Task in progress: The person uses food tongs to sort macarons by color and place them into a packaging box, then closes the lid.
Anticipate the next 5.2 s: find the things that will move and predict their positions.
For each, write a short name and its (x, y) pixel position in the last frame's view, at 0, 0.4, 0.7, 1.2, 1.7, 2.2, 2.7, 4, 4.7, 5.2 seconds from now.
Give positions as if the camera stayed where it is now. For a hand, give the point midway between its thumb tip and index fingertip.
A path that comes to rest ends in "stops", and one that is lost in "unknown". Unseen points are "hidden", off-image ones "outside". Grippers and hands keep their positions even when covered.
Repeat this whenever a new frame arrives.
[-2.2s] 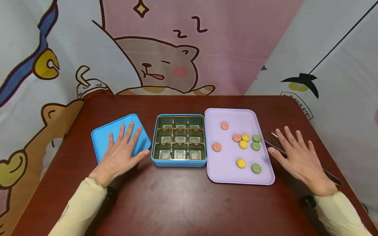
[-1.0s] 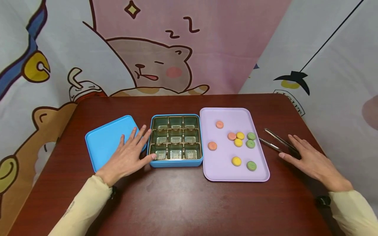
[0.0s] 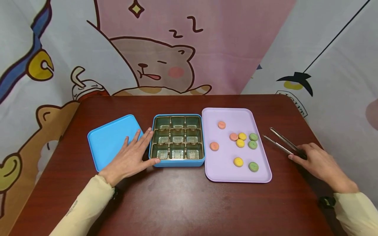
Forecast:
metal food tongs: (289, 148) (287, 143) (281, 140) (265, 144) (250, 150) (243, 153) (240, 154) (239, 152) (229, 151) (217, 151)
pink macaron: (214, 146) (214, 146) (214, 146) (214, 146) (214, 146) (214, 146) (214, 146) (215, 144) (205, 141) (191, 143)
right hand: (299, 153) (298, 149) (291, 146) (277, 150) (264, 157) (255, 158) (253, 159) (254, 158) (247, 155) (233, 154)

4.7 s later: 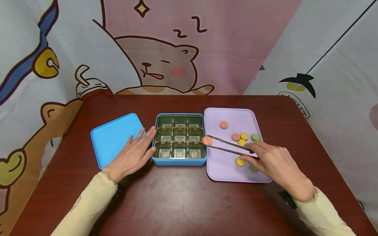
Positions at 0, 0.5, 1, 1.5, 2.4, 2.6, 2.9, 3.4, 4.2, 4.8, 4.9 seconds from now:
metal food tongs: (234, 148) (222, 148) (207, 149) (196, 148) (188, 148) (188, 147) (188, 147) (197, 141) (236, 130) (246, 133) (247, 133)
pink macaron: (207, 140) (194, 142) (180, 146) (171, 146) (164, 148) (164, 148) (164, 154) stops
right hand: (249, 155) (235, 153) (220, 154) (212, 152) (203, 152) (203, 153) (202, 152) (213, 145) (251, 140) (263, 142) (263, 142)

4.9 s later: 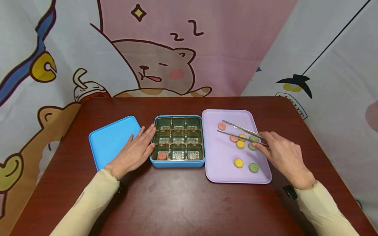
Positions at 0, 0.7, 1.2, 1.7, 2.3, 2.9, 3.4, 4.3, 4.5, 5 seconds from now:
metal food tongs: (245, 134) (245, 132) (243, 132) (243, 133) (243, 133) (236, 134) (231, 134) (211, 134) (208, 134) (198, 136)
pink macaron: (222, 127) (222, 127) (222, 126) (222, 126) (220, 127) (212, 127) (205, 127) (186, 130) (182, 130) (172, 133)
right hand: (261, 143) (262, 139) (260, 139) (260, 140) (260, 141) (254, 142) (249, 142) (230, 141) (226, 140) (215, 141)

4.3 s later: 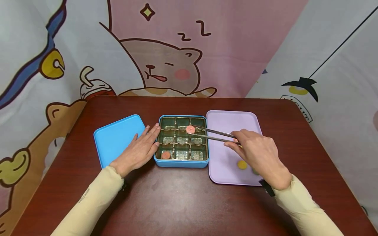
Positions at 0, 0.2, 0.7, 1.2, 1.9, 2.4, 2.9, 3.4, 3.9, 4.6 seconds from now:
metal food tongs: (216, 135) (213, 135) (202, 136) (195, 136) (191, 136) (192, 137) (213, 138) (237, 141) (253, 143) (262, 146)
pink macaron: (191, 130) (187, 130) (177, 133) (170, 135) (168, 135) (168, 140) stops
right hand: (234, 142) (231, 141) (220, 142) (212, 142) (208, 141) (211, 141) (231, 144) (254, 148) (271, 152) (282, 157)

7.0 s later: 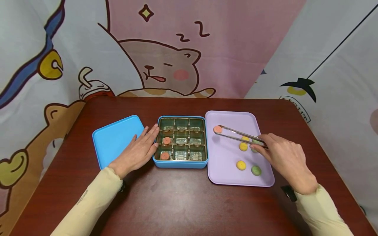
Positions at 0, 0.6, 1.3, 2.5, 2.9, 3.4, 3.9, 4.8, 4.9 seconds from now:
metal food tongs: (243, 136) (231, 132) (212, 129) (192, 124) (190, 123) (190, 124) (202, 127) (247, 138) (251, 139)
pink macaron: (218, 130) (204, 125) (186, 124) (169, 123) (168, 123) (167, 129) stops
right hand: (260, 146) (247, 140) (229, 136) (207, 129) (204, 128) (206, 130) (219, 134) (265, 147) (268, 148)

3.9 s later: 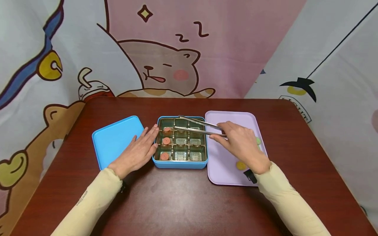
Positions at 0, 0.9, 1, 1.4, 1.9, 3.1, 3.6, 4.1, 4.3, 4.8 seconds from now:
metal food tongs: (201, 127) (247, 138) (250, 139) (265, 142) (274, 147) (267, 146) (270, 147) (263, 145) stops
right hand: (219, 134) (264, 147) (268, 149) (283, 152) (293, 156) (285, 155) (288, 156) (281, 154) stops

